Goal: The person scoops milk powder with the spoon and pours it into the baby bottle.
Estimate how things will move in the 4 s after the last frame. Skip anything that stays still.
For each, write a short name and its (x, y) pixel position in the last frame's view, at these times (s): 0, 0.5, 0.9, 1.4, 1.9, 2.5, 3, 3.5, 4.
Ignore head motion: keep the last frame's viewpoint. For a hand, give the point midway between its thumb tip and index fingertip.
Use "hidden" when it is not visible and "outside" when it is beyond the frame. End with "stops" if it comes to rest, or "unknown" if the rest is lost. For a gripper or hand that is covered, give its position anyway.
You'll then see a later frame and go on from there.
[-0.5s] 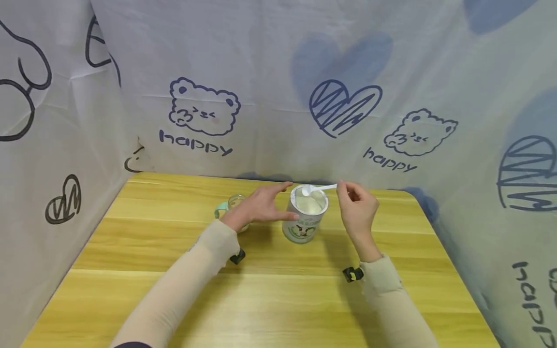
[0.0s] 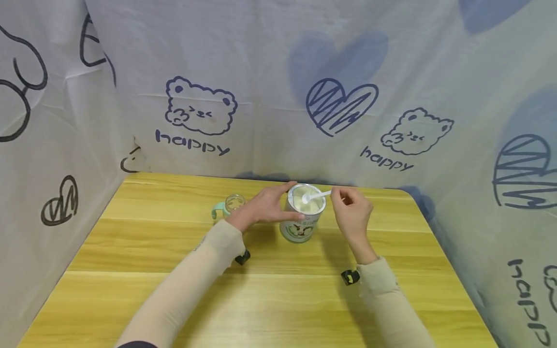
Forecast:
white plastic measuring spoon: (317, 195) (311, 198) (306, 201) (303, 201) (301, 203) (306, 199) (309, 198) stops
right hand: (329, 190) (320, 193) (311, 194) (305, 193) (301, 197) (311, 193) (320, 191) (320, 189) (324, 187)

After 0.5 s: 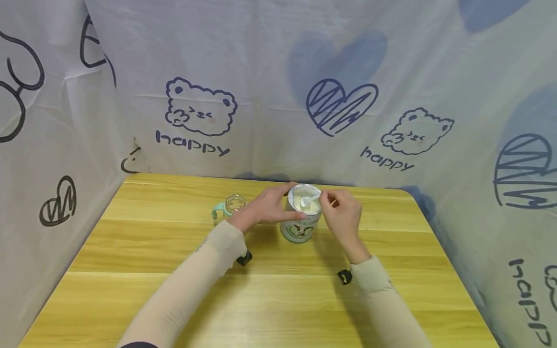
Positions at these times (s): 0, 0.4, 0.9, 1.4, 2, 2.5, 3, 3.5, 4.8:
white plastic measuring spoon: (312, 198) (307, 201) (303, 201) (301, 204) (306, 199) (309, 198) (309, 197) (311, 196) (283, 185)
right hand: (320, 194) (312, 195) (306, 193) (301, 197) (311, 194) (320, 191) (321, 190) (324, 188) (298, 177)

